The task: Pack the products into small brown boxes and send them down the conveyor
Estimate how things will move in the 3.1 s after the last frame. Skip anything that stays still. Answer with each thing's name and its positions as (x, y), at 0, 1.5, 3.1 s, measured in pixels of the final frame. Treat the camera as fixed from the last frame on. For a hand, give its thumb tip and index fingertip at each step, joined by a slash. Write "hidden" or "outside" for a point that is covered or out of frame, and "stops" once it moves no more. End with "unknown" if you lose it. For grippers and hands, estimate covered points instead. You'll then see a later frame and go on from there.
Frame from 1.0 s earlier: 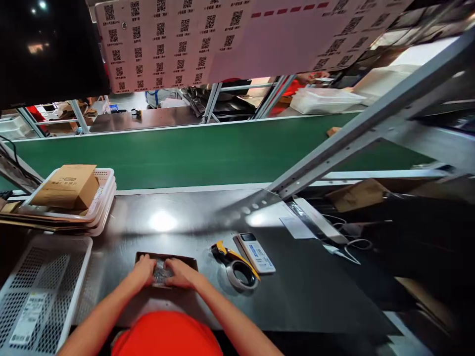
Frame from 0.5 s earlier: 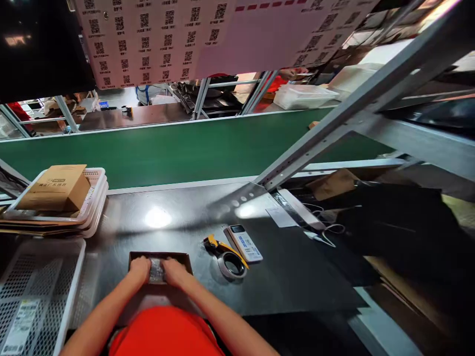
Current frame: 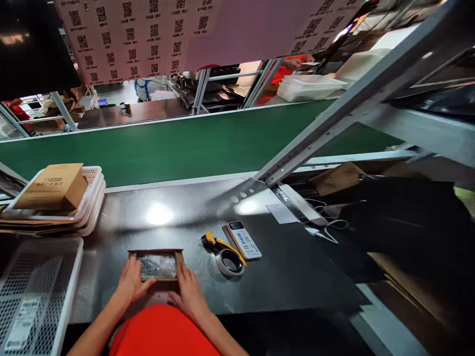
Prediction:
yellow tape dispenser with tape roll: (225, 255) hidden (158, 273)
left hand: (150, 276)/(141, 271) (149, 288)/(150, 265) (125, 260)/(129, 264)

